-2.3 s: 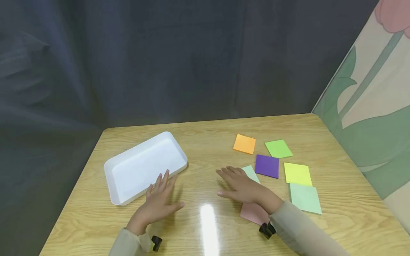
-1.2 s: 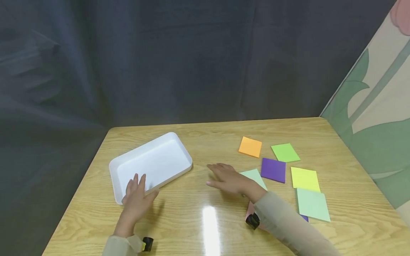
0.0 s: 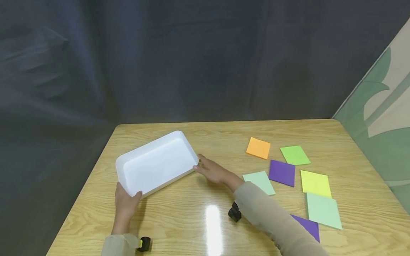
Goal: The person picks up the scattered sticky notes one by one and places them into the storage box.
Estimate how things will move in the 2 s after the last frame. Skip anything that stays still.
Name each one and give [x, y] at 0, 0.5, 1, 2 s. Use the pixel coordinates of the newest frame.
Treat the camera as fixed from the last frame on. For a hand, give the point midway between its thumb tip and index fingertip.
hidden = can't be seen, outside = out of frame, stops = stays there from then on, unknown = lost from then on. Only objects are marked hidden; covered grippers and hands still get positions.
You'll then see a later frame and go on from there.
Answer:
white plastic tray: [157, 165] [157, 165] [160, 168] [174, 178]
right hand: [200, 160] [200, 158] [203, 160] [220, 178]

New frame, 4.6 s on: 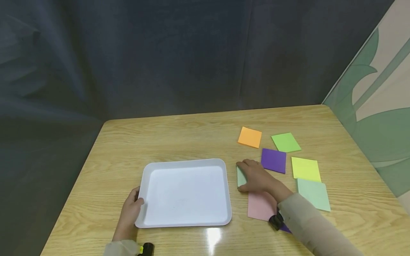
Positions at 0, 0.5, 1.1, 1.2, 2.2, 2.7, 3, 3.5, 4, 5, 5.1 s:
mint green sticky note pad: [249, 175] [241, 171] [216, 178] [213, 180] stops
right hand: [242, 175] [234, 171] [210, 179] [208, 180] [206, 184] [207, 183] [209, 183] [223, 169] [248, 161] [268, 159] [268, 159]

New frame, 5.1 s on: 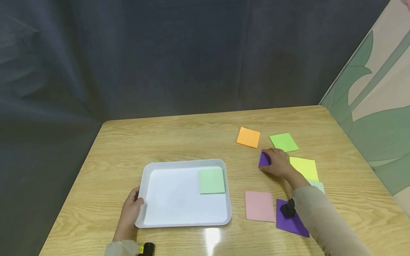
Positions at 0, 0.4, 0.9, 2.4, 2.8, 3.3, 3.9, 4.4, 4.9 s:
purple sticky note pad: [271, 161] [270, 163] [266, 165] [226, 175] [217, 178] [214, 182] stops
right hand: [267, 159] [266, 161] [262, 162] [220, 174] [211, 180] [209, 185] [207, 186] [207, 185] [209, 182]

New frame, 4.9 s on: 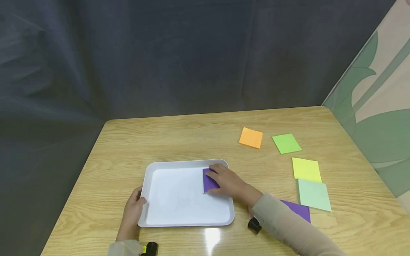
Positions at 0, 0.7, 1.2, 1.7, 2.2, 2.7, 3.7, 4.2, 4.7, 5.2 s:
pink sticky note pad: [262, 206] [262, 206] [262, 206] [262, 207] [262, 205] [256, 194] [223, 182] [216, 180] stops
right hand: [212, 182] [241, 183] [253, 202] [255, 207] [254, 208] [248, 198] [216, 186] [209, 185] stops

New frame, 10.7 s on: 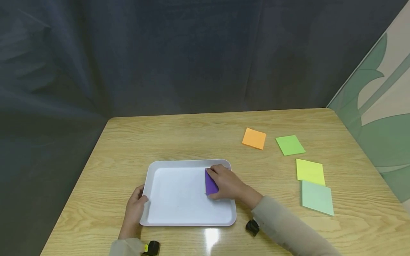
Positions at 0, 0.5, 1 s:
right hand: [213, 182] [214, 181] [240, 156]

